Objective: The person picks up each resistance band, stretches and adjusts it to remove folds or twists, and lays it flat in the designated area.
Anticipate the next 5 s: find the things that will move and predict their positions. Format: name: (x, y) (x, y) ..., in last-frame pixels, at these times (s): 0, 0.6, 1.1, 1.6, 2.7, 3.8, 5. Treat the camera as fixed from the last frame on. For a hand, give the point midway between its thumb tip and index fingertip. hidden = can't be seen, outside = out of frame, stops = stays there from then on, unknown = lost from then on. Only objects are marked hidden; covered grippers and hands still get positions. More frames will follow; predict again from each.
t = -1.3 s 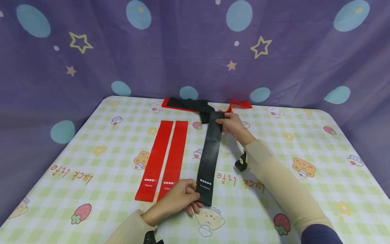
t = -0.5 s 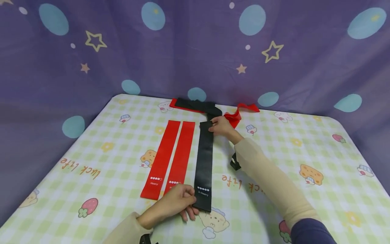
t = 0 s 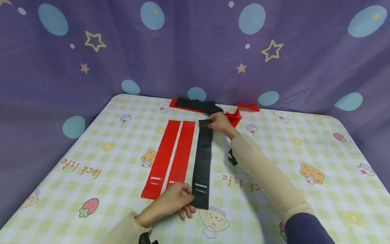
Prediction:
red resistance band: (239, 110) (239, 110) (239, 110) (239, 110) (233, 118) (234, 117) (239, 127)
left hand: (191, 198) (189, 204) (183, 205) (182, 201) (199, 168) (215, 131) (226, 132)
right hand: (204, 124) (202, 124) (205, 123) (216, 117) (227, 114) (234, 112) (242, 123)

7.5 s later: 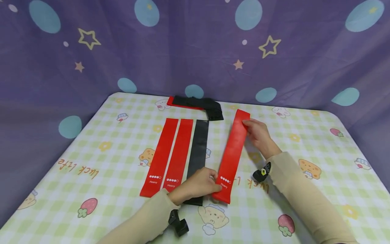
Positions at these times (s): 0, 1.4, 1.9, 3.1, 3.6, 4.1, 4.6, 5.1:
red resistance band: (233, 153) (218, 161) (216, 158) (212, 155) (217, 157) stops
left hand: (217, 188) (206, 201) (205, 202) (202, 199) (200, 182) (203, 164) (208, 133) (213, 122)
right hand: (239, 121) (221, 126) (219, 127) (219, 120) (216, 115) (218, 108) (220, 117) (220, 125)

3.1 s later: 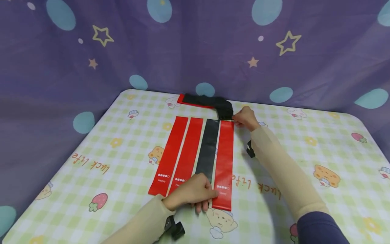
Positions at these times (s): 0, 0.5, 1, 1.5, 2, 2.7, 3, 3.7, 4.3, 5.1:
black resistance band: (220, 103) (221, 103) (222, 104) (224, 106) (226, 106) (221, 110) (221, 111) (222, 117) (225, 130) (225, 142)
left hand: (210, 201) (209, 184) (213, 165) (219, 133) (224, 122) (223, 121) (220, 119) (215, 114) stops
right hand: (230, 119) (227, 114) (230, 108) (232, 117) (231, 125) (229, 128) (230, 131) (229, 139) (229, 150) (227, 170)

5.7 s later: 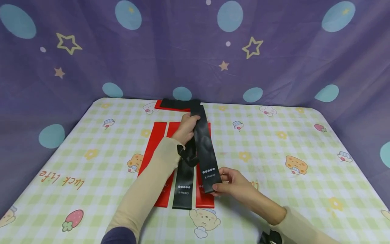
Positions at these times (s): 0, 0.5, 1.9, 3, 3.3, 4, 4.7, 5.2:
black resistance band: (205, 147) (215, 154) (223, 163) stops
left hand: (195, 115) (208, 119) (212, 124) (204, 117) (198, 116) (188, 116) (184, 118) (184, 118)
right hand: (208, 184) (217, 193) (228, 201) (234, 195) (232, 188) (226, 159) (218, 126) (204, 110)

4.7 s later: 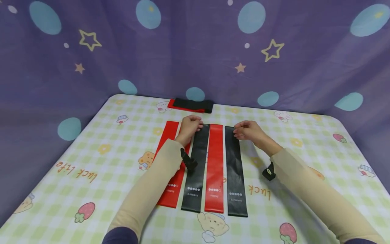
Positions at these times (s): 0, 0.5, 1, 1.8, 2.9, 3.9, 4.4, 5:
black resistance band: (193, 105) (193, 105) (194, 105) (193, 105) (207, 108) (208, 113) (214, 121) (216, 131)
red resistance band: (182, 109) (182, 109) (182, 109) (180, 107) (192, 106) stops
left hand: (196, 119) (197, 119) (196, 120) (198, 118) (198, 105) (201, 103) (207, 107) (208, 108)
right hand: (231, 129) (217, 112) (209, 103) (201, 105) (204, 104) (205, 126) (210, 135) (211, 152)

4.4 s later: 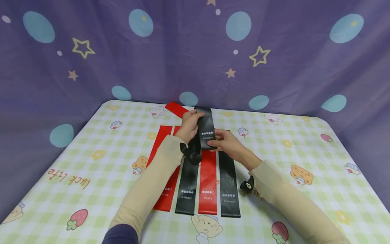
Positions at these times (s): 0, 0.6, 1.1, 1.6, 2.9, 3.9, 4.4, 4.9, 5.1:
black resistance band: (206, 125) (208, 134) (214, 144) (220, 151) (245, 167) (246, 172) stops
left hand: (200, 111) (200, 112) (205, 114) (212, 116) (232, 128) (233, 132) (230, 130) (225, 128) (220, 126)
right hand: (203, 138) (204, 154) (209, 169) (216, 183) (249, 200) (248, 207) (255, 209) (260, 203) (258, 201)

